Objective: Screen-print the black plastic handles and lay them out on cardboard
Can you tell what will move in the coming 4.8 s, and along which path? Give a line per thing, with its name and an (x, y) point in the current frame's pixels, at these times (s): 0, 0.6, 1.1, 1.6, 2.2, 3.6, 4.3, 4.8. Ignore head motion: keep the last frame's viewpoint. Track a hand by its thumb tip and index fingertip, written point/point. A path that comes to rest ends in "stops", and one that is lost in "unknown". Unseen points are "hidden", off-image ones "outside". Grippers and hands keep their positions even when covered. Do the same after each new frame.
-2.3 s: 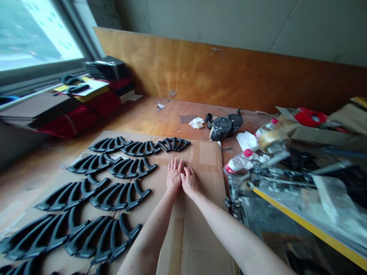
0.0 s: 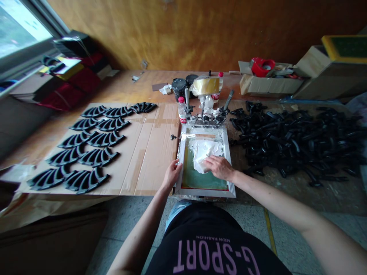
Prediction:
hinged screen-printing frame with yellow edge: (205, 160) (219, 128) (212, 118) (212, 118) (219, 118) (208, 161) (204, 162) (209, 161)
small ink-covered squeegee: (211, 159) (210, 109) (210, 109) (210, 109) (210, 109) (210, 109) (210, 159) (207, 131)
black plastic handle: (208, 161) (208, 161) (182, 166) (165, 169) hidden hidden (162, 165) (162, 165)
black plastic handle: hidden hidden hidden (255, 156) (205, 162) hidden hidden hidden
left hand: (183, 163)/(181, 161) (163, 122)/(175, 122) (185, 163)/(188, 170) (170, 158)/(167, 163) (162, 119)/(172, 127) (171, 154)/(177, 152) (182, 166)/(180, 161) (173, 154)/(178, 152)
right hand: (210, 166)/(206, 168) (231, 137)/(231, 141) (213, 160)/(214, 163) (252, 153)/(253, 154) (212, 163)/(204, 159) unknown

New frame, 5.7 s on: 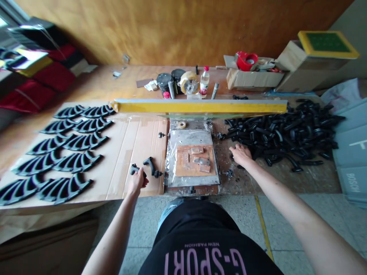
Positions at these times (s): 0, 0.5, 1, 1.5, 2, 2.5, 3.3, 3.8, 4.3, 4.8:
hinged screen-printing frame with yellow edge: (198, 108) (198, 108) (196, 154) (193, 156) (193, 157) (200, 109) stops
small ink-covered squeegee: (193, 125) (193, 125) (193, 125) (196, 155) (194, 145) hidden hidden hidden hidden hidden
black plastic handle: (237, 149) (194, 156) hidden hidden hidden (198, 156) (138, 173) (142, 172) (139, 175) (140, 171)
left hand: (146, 167)/(149, 175) (147, 131)/(156, 135) (155, 155)/(165, 152) (171, 167)/(169, 160) (170, 166)/(168, 158) (137, 118)/(154, 116) (144, 170)/(147, 181) (146, 163)/(145, 172) (146, 166)/(146, 173) (152, 163)/(152, 169)
right hand: (233, 154)/(230, 151) (190, 159)/(190, 150) unknown

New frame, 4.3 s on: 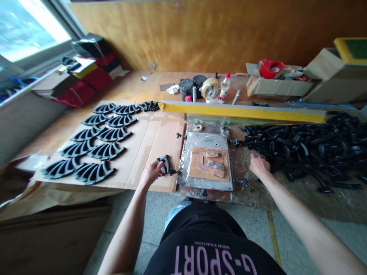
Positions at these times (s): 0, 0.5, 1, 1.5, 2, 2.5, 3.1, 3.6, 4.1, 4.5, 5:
hinged screen-printing frame with yellow edge: (229, 114) (229, 114) (229, 114) (230, 112) (211, 160) (209, 159) (213, 159) (229, 113) (229, 113) (229, 113) (216, 154)
small ink-covered squeegee: hidden hidden hidden hidden (211, 136) (215, 162) (215, 130) hidden hidden hidden (216, 122)
black plastic handle: (257, 157) (258, 161) (250, 162) (212, 160) hidden hidden hidden (212, 159) (150, 180) (152, 171) (151, 173)
left hand: (163, 162)/(162, 169) (169, 160)/(167, 166) (174, 158)/(172, 163) (172, 109)/(180, 119) (184, 161)/(183, 155) (186, 163)/(184, 158) (181, 155)/(183, 151) (193, 141)/(197, 144) (153, 174)/(161, 177) (161, 164)/(162, 173) (174, 143)/(183, 143)
right hand: (254, 162)/(252, 157) (250, 166)/(249, 166) (247, 166)/(248, 162) (211, 162)/(206, 161) (235, 145)/(234, 139) (217, 163)/(212, 165) (219, 130)/(220, 120) (214, 161)/(216, 161) (257, 172)/(249, 171) (232, 163)/(226, 157) (233, 156)/(230, 154)

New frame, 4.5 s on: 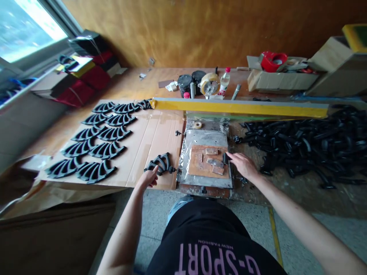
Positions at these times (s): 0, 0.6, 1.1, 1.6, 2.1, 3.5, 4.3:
hinged screen-printing frame with yellow edge: (229, 108) (215, 151) (209, 157) (208, 157) (222, 130) (215, 113) (215, 113)
small ink-covered squeegee: hidden (214, 119) (212, 152) (213, 157) (215, 106) stops
black plastic handle: (168, 160) (168, 160) (168, 160) (168, 160) hidden (165, 155) (164, 135)
black plastic handle: (163, 162) (163, 162) (163, 162) (163, 162) hidden (157, 154) (157, 132)
black plastic handle: (158, 165) (158, 165) (158, 165) (158, 165) hidden (151, 155) (152, 130)
black plastic handle: (151, 169) (151, 172) (151, 172) (151, 172) hidden (147, 156) (149, 130)
black plastic handle: (227, 157) hidden hidden hidden (213, 157) (139, 158) (141, 128)
left hand: (161, 162)/(162, 171) (171, 141)/(181, 141) (185, 161)/(183, 155) (185, 160)/(183, 155) (165, 119)/(179, 122) (148, 159)/(148, 165) (158, 141)/(156, 135)
right hand: (232, 161)/(227, 154) (233, 153)/(230, 151) (214, 155)/(210, 157) (211, 162)/(208, 162) unknown

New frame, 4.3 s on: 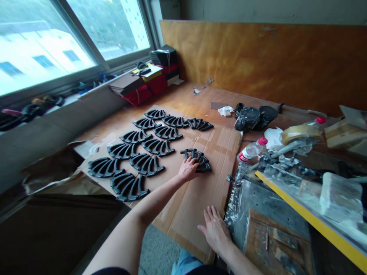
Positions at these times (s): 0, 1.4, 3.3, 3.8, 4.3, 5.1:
hinged screen-printing frame with yellow edge: (324, 202) (324, 202) (280, 247) (281, 248) outside outside
small ink-covered squeegee: (341, 195) (341, 195) (307, 226) (315, 270) (333, 179) (333, 179)
black plastic handle: (206, 166) hidden (222, 156) stops
black plastic handle: (202, 163) hidden (219, 155) stops
black plastic handle: (198, 160) hidden (215, 153) stops
black plastic handle: (193, 157) hidden (210, 153) stops
black plastic handle: (188, 154) hidden (205, 153) stops
black plastic handle: hidden outside hidden hidden hidden (260, 250)
right hand: (200, 226)/(204, 211) (359, 274)/(351, 266) (303, 230)/(309, 215) outside/(298, 274) (345, 225)/(347, 206) outside/(324, 262)

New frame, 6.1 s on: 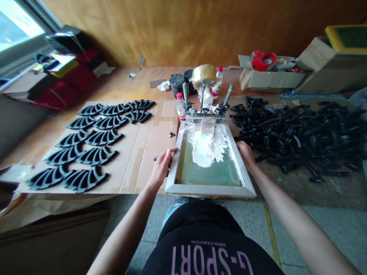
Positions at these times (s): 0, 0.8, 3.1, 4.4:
hinged screen-printing frame with yellow edge: (208, 158) (204, 158) (209, 158) (212, 152)
small ink-covered squeegee: (208, 126) (206, 154) (208, 123) (208, 123)
left hand: (172, 151)/(178, 149) (181, 160)/(179, 156) (171, 148)/(178, 147) (163, 139)/(175, 141)
right hand: (231, 141)/(228, 140) (210, 161)/(206, 163) (232, 142)/(227, 137) (236, 114)/(236, 113)

